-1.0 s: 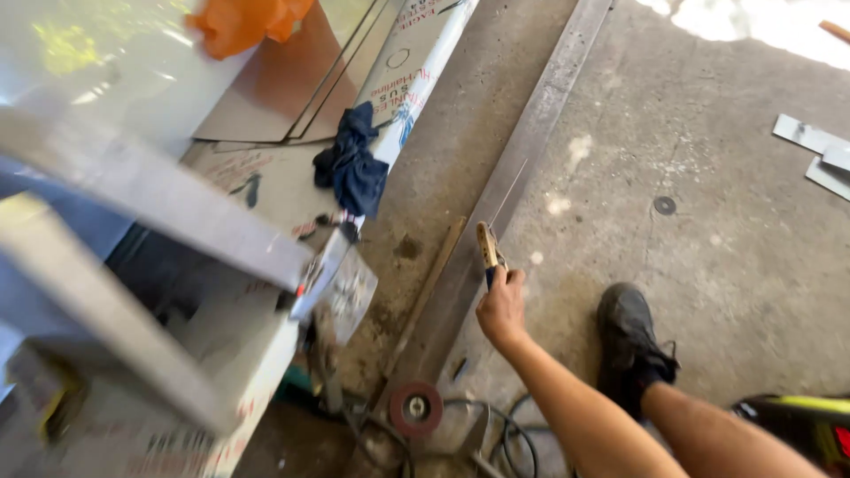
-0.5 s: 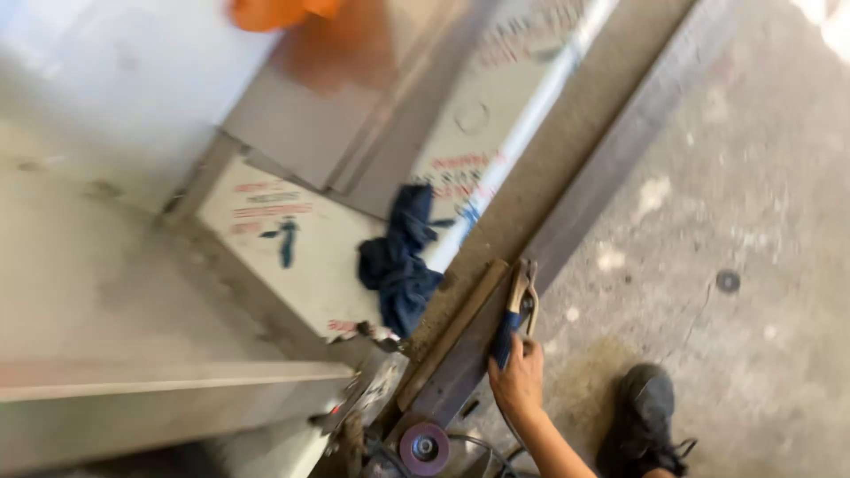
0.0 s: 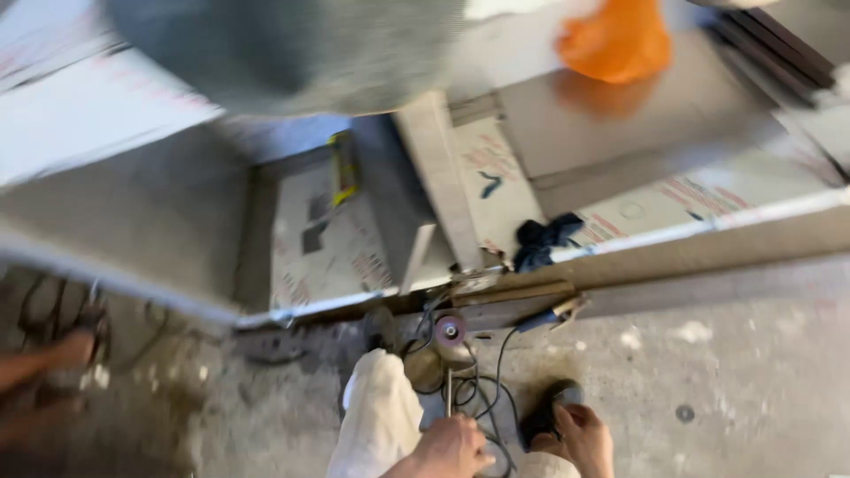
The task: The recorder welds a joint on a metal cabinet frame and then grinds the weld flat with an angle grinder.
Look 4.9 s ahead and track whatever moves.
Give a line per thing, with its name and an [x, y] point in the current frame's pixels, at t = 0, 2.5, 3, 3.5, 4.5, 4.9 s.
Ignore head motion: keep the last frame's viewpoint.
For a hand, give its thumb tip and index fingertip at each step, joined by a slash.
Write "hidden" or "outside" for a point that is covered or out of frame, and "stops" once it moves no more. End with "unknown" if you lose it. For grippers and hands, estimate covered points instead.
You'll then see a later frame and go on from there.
thin welding filler rod: hidden hidden [157, 437] [200, 453] outside [311, 419]
left hand: [485, 461]/[470, 455] [242, 271]/[243, 269] [133, 447]/[125, 450] outside outside [259, 448]/[271, 439]

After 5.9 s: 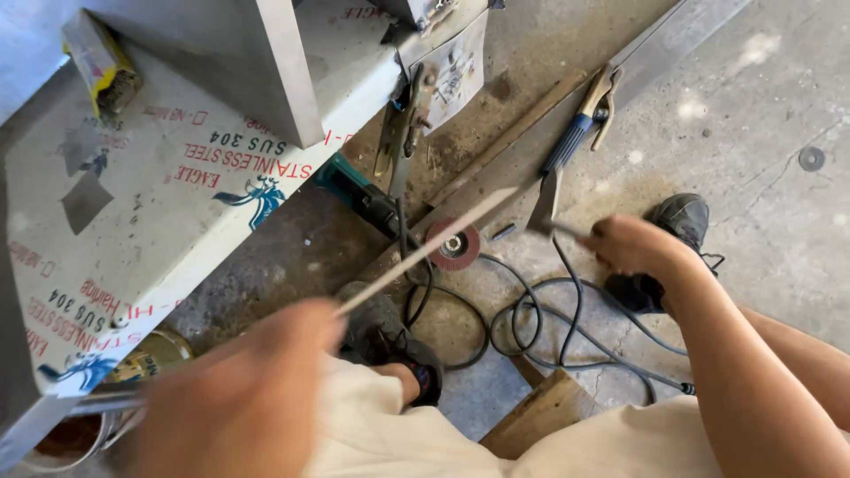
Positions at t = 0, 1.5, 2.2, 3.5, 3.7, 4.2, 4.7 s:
thin welding filler rod: [418, 255] [498, 210] [496, 192] [479, 169] [476, 176] [516, 205] [598, 262]
metal-handled chipping hammer: [562, 228] [516, 187] [513, 194] [510, 206] [509, 215] [529, 320] [497, 293]
left hand: [310, 355]/[310, 347] [499, 241]/[509, 245] [494, 241]/[501, 245] [490, 221]/[500, 227] [490, 223]/[502, 229] [520, 221]/[518, 233] [597, 357]/[574, 380]
right hand: [577, 239]/[599, 258] [513, 214]/[525, 221] [514, 223]/[525, 229] [512, 230]/[523, 233] [510, 236]/[523, 239] [540, 257]/[540, 268] [611, 105]/[609, 124]

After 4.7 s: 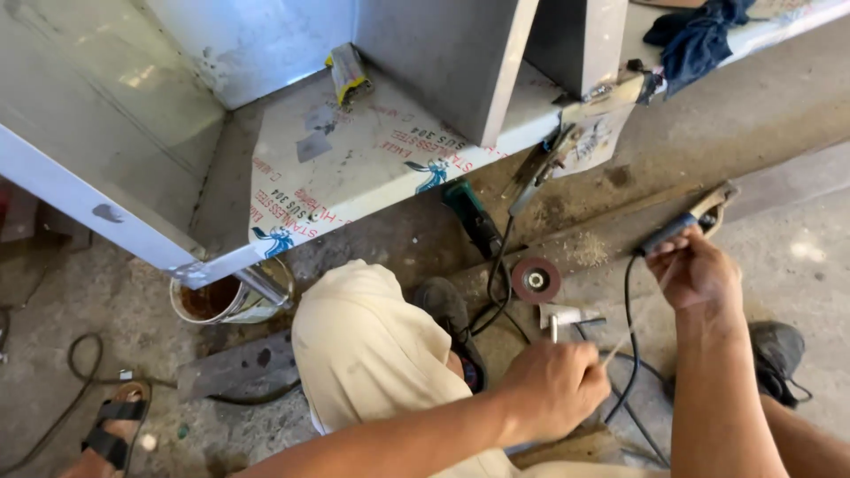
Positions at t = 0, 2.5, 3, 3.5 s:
thin welding filler rod: [635, 325] outside [478, 8] outside
left hand: [600, 365]/[580, 379] outside [471, 44]/[494, 60] [438, 69]/[455, 75]

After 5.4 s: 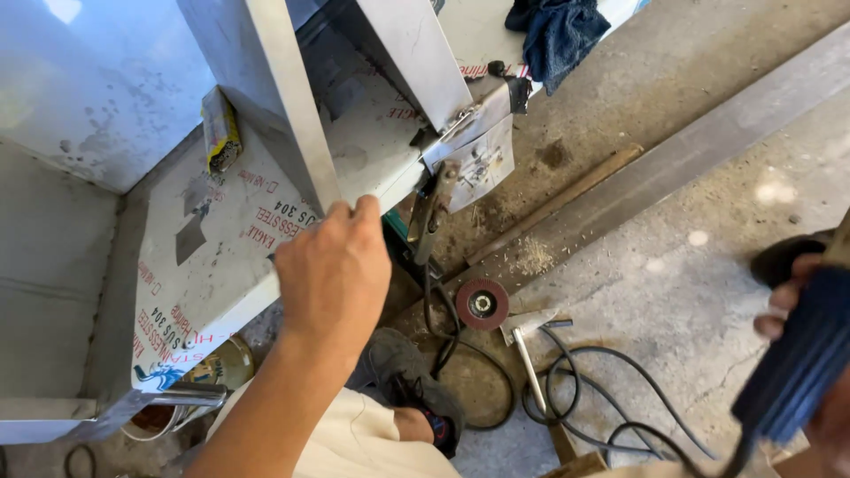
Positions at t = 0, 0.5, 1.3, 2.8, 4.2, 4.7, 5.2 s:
blue-handled electrode holder with electrode: [817, 312] [812, 371] [805, 326] [778, 331] [755, 316] [786, 312] [744, 269]
thin welding filler rod: hidden [431, 174] [436, 235] [428, 249] [412, 242] [324, 245] [388, 192]
left hand: [361, 229]/[363, 222] [399, 233]/[397, 225] [460, 157]/[463, 188] [449, 172]/[444, 205] [455, 163]/[456, 187] [334, 243]/[365, 276] unknown
right hand: outside/[797, 290] [816, 338]/[792, 357] [788, 272]/[752, 347] [772, 297]/[728, 360] [762, 377]/[737, 277] [718, 362]/[791, 276] [688, 322]/[731, 249]

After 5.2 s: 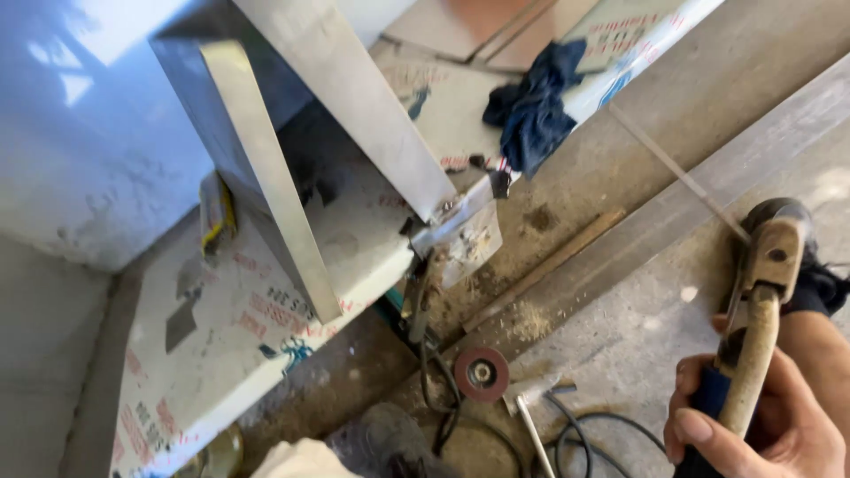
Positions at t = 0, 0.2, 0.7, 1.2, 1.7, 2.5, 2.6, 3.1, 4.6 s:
blue-handled electrode holder with electrode: [737, 361] [709, 355] [635, 435] [607, 436] [564, 440] [542, 433] stops
thin welding filler rod: [369, 307] [389, 285] [428, 242] [427, 241] [427, 243] [427, 248] stops
right hand: [689, 416]/[724, 332] [685, 410]/[704, 319] [583, 459]/[644, 409] [564, 463]/[614, 420] [533, 448]/[583, 409] [523, 445]/[564, 407] [520, 444]/[561, 410] [523, 456]/[562, 410] [528, 456]/[562, 406]

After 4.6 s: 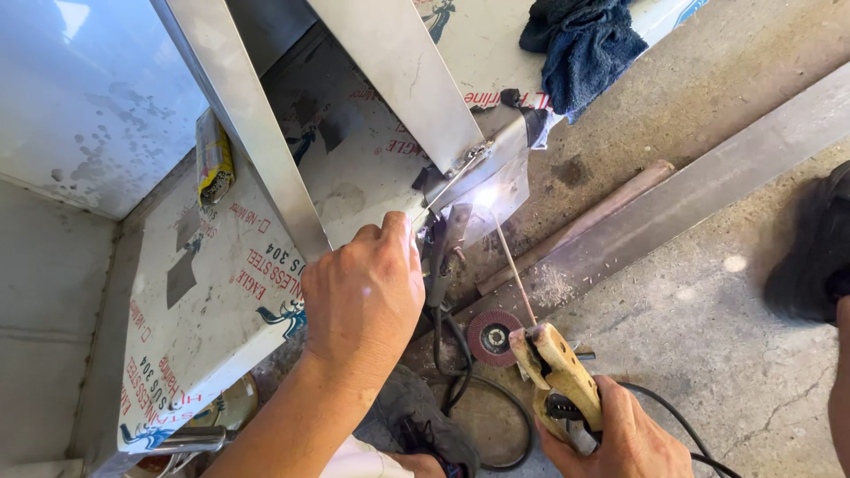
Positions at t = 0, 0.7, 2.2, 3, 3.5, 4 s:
blue-handled electrode holder with electrode: [562, 396] [605, 404] [586, 390] stops
right hand: [545, 424]/[587, 374] [561, 403]/[630, 373] [541, 396]/[607, 361] [545, 400]/[606, 364] [535, 413]/[592, 381] [544, 405]/[601, 376]

